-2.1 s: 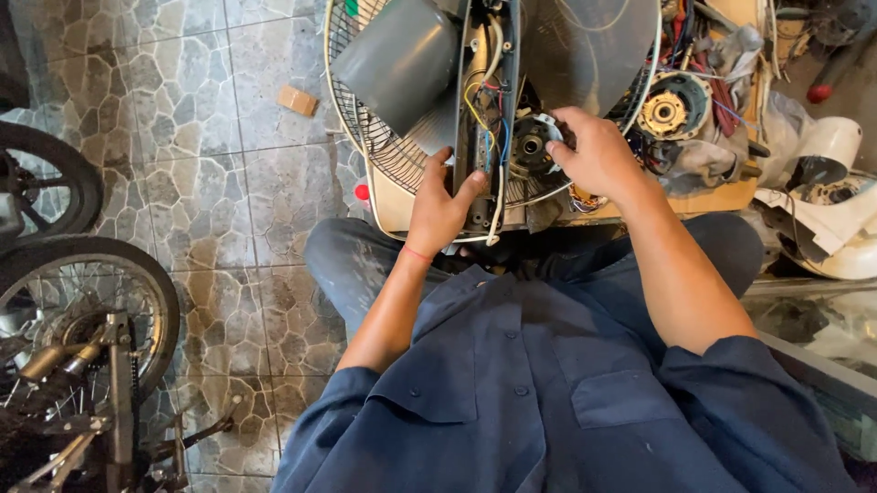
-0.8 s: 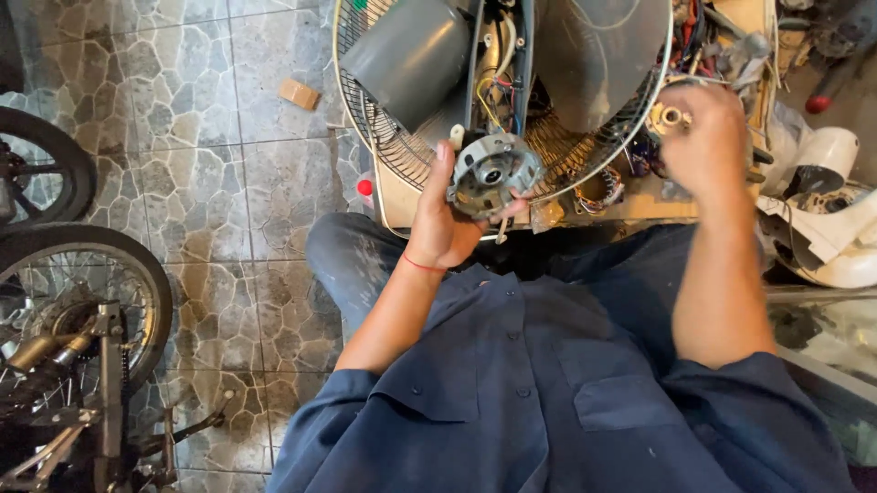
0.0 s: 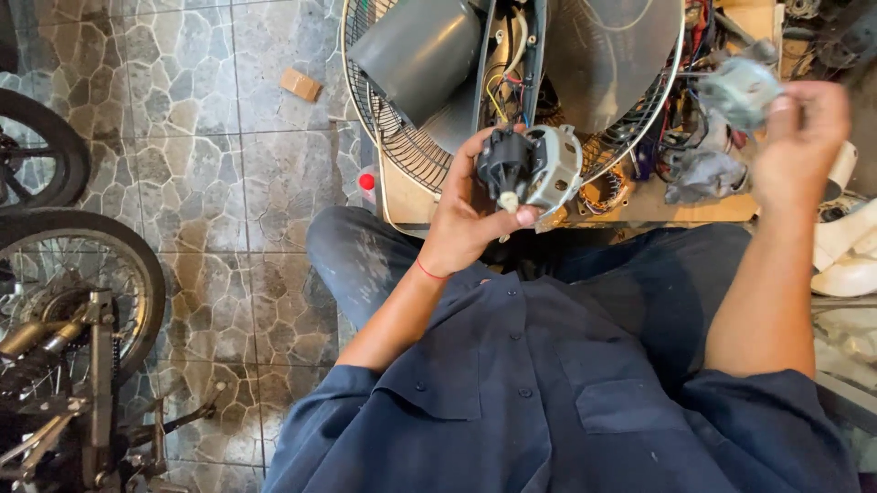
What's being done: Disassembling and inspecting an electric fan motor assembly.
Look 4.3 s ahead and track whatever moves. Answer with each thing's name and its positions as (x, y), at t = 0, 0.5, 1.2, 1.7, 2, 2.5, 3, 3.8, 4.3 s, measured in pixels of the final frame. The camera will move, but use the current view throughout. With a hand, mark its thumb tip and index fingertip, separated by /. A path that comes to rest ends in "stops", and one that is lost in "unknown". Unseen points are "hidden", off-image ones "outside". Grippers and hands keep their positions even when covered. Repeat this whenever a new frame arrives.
metal motor end cover with black gearbox: (532, 167) (524, 168) (526, 164) (551, 175) (554, 180) (544, 177) (507, 168) (541, 199) (545, 193)
metal motor end cover with pivot pin: (740, 90) (825, 74) (599, 176) (617, 174) (597, 198) (594, 195) (593, 169) (597, 180) (605, 189)
left hand: (533, 219)/(504, 132) (513, 197)/(504, 137) (508, 198)/(525, 133) (567, 229)/(517, 139) (573, 218)/(528, 158) (583, 239)/(513, 162) (522, 193)/(476, 155) (572, 244)/(504, 191) (567, 263)/(525, 163)
right hand: (782, 107)/(788, 91) outside/(859, 52) (648, 151)/(631, 127) (690, 132)/(611, 118) (642, 129)/(578, 134) (638, 129)/(583, 146) (625, 175)/(601, 117) (605, 219)/(588, 127) (566, 247)/(609, 133)

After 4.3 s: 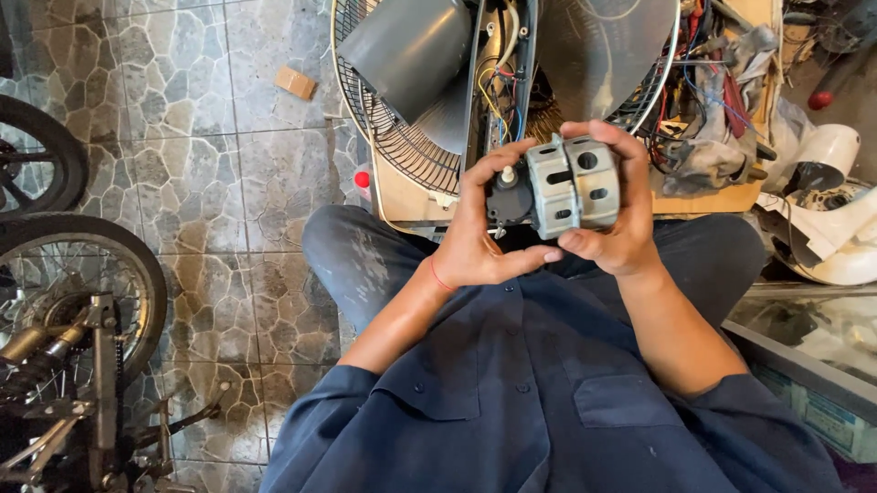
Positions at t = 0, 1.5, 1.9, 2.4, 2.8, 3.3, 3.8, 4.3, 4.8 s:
metal motor end cover with black gearbox: (534, 189) (503, 204) (494, 202) (477, 209) (445, 213) (463, 214) (458, 200) (528, 162) (525, 171)
metal motor end cover with pivot pin: (595, 183) (553, 204) (539, 202) (505, 195) (456, 176) (477, 180) (486, 176) (560, 137) (558, 157)
small metal screw: hidden hidden hidden hidden hidden hidden hidden (622, 121) (602, 110)
left hand: (559, 259)/(514, 159) (537, 263)/(533, 152) (520, 248)/(511, 143) (477, 230)/(481, 149) (418, 206)/(435, 147) (440, 212)/(454, 149) (468, 222)/(450, 144) (565, 188)/(525, 101) (560, 208)/(530, 119)
right hand: (557, 243)/(598, 126) (526, 257)/(545, 153) (513, 264)/(531, 150) (556, 228)/(542, 133) (682, 120)/(676, 101) (655, 121)/(662, 122) (680, 94)/(677, 84) (628, 135)/(619, 115) (611, 116)/(601, 92)

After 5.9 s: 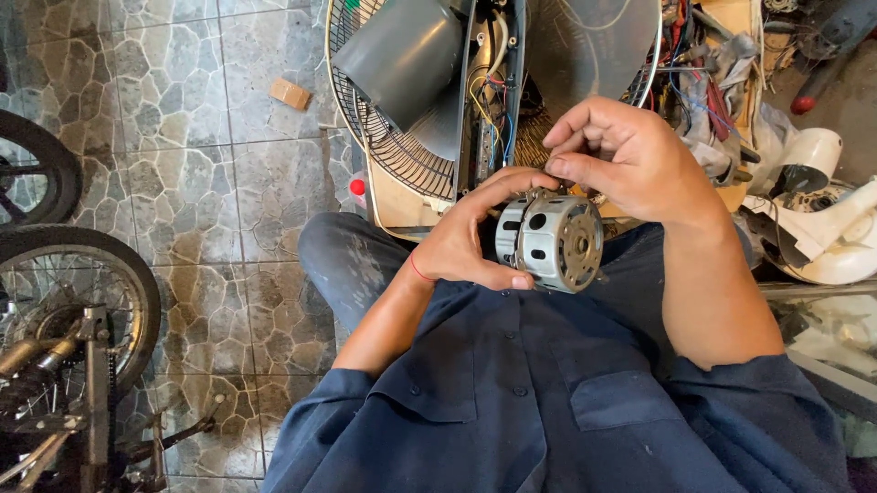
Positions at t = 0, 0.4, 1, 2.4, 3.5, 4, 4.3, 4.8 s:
metal motor end cover with black gearbox: (507, 234) (509, 233) (510, 234) (510, 232) (501, 196) (519, 177) (524, 166) (513, 158)
metal motor end cover with pivot pin: (562, 242) (566, 241) (566, 243) (566, 242) (549, 190) (550, 166) (578, 145) (578, 145)
small metal screw: (552, 166) (552, 160) (551, 173) (555, 169) (600, 114) (577, 125) (595, 109) (638, 108)
left hand: (534, 290)/(551, 184) (537, 291)/(550, 182) (536, 291)/(551, 185) (535, 290)/(550, 181) (533, 246)/(523, 147) (545, 216)/(528, 130) (545, 204)/(529, 117) (528, 195)/(494, 124)
right hand: (559, 164)/(554, 144) (576, 157)/(564, 152) (561, 175)/(554, 172) (563, 170)/(554, 163) (614, 103)/(619, 101) (590, 128)/(574, 120) (605, 112)/(599, 110) (638, 120)/(633, 94)

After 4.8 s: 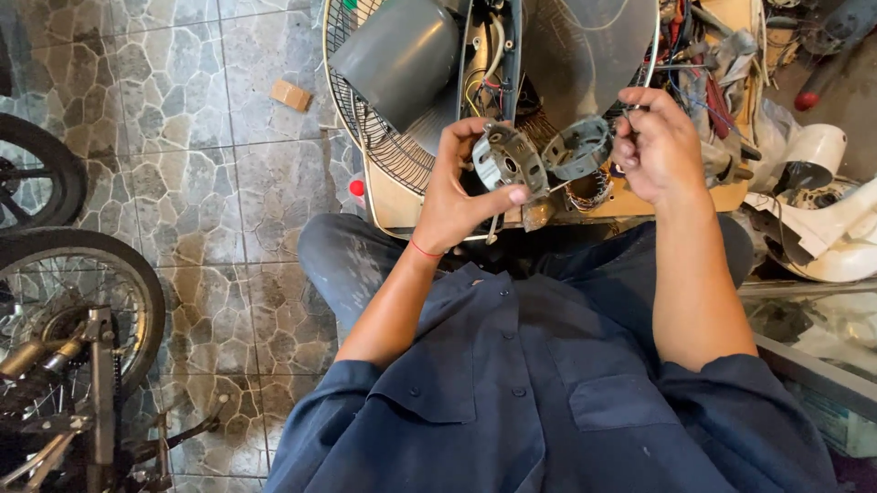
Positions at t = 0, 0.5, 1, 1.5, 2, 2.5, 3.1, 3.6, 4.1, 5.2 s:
metal motor end cover with black gearbox: (507, 160) (513, 156) (518, 158) (529, 158) (531, 160) (521, 178) (509, 187) (502, 189) (487, 194) (489, 172)
metal motor end cover with pivot pin: (577, 148) (578, 148) (577, 111) (556, 113) (582, 90) (533, 139) (515, 144) (509, 148) (503, 152) (514, 154)
small metal screw: (632, 108) hidden hidden hidden hidden hidden (611, 112) hidden hidden hidden
left hand: (522, 197)/(488, 127) (524, 190)/(493, 122) (563, 194)/(513, 107) (505, 141)/(521, 120) (510, 152)/(510, 136) (502, 147)/(517, 122) (474, 149)/(509, 135) (466, 148)/(501, 135) (447, 133)/(503, 140) (502, 203)/(482, 135)
right hand: (632, 120)/(626, 95) (601, 132)/(604, 149) (589, 135)/(602, 147) (568, 143)/(579, 147) (586, 134)/(592, 140) (542, 182)/(546, 178) (629, 112)/(629, 95) (595, 107)/(587, 96) (589, 125)/(569, 130) (573, 175)/(576, 205)

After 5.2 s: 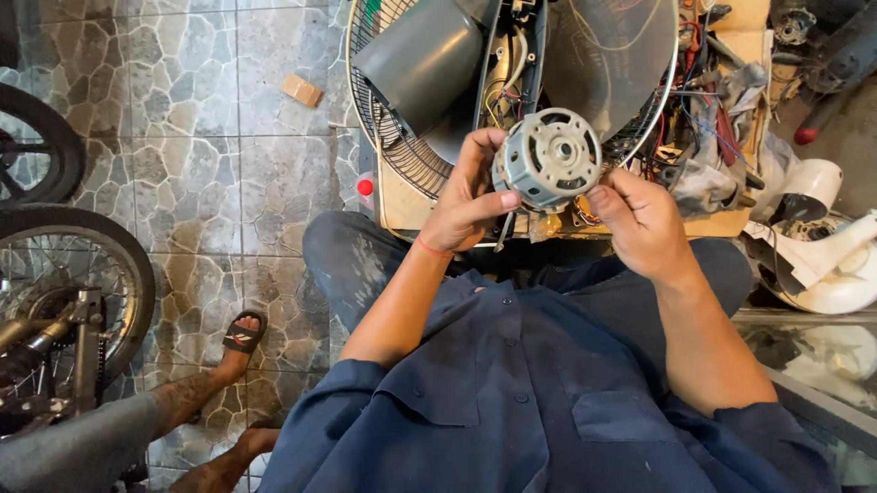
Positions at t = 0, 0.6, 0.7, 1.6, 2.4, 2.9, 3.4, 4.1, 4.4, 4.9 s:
metal motor end cover with black gearbox: (510, 175) (509, 174) (506, 174) (511, 182) (517, 203) stops
metal motor end cover with pivot pin: (551, 157) (552, 161) (549, 164) (546, 168) (531, 182) (544, 167) (526, 196) (526, 204) stops
left hand: (521, 207)/(505, 137) (522, 207)/(506, 132) (523, 203)/(504, 130) (508, 187)/(509, 131) (463, 174)/(506, 143) (469, 162)/(515, 150) (457, 186)/(497, 157) (465, 198)/(515, 161) (468, 200)/(518, 159) (461, 200)/(513, 160)
right hand: (593, 185)/(593, 214) (586, 202)/(585, 225) (581, 204)/(579, 228) (572, 208)/(584, 232) (565, 216)/(595, 229) (586, 197)/(601, 220) (572, 219)/(595, 229) stops

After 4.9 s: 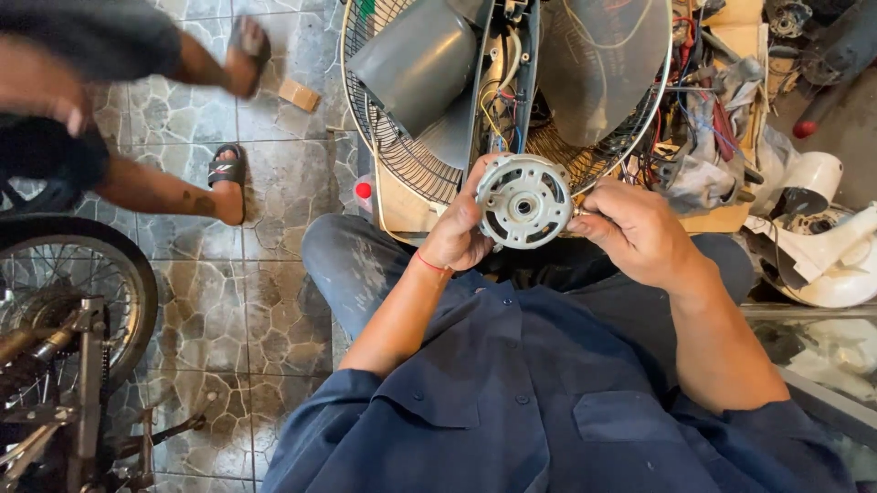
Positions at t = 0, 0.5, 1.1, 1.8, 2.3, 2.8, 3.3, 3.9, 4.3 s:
metal motor end cover with black gearbox: (514, 207) (513, 207) (512, 207) (512, 207) (511, 208) (510, 208) (511, 209) (510, 209) (510, 185)
small metal screw: hidden hidden hidden hidden (583, 170) (567, 175) (564, 180) (559, 179) (558, 175)
left hand: (457, 200)/(509, 159) (496, 206)/(509, 155) (492, 203)/(510, 154) (495, 205)/(511, 158) (495, 209)/(510, 159) (496, 204)/(507, 159) (502, 203)/(507, 156) (495, 204)/(510, 159) (519, 239)/(510, 162)
right hand: (571, 216)/(592, 227) (569, 221)/(591, 228) (572, 220)/(589, 229) (574, 226)/(586, 219) (600, 167)/(591, 162) (586, 179)/(579, 169) (572, 187)/(573, 177) stops

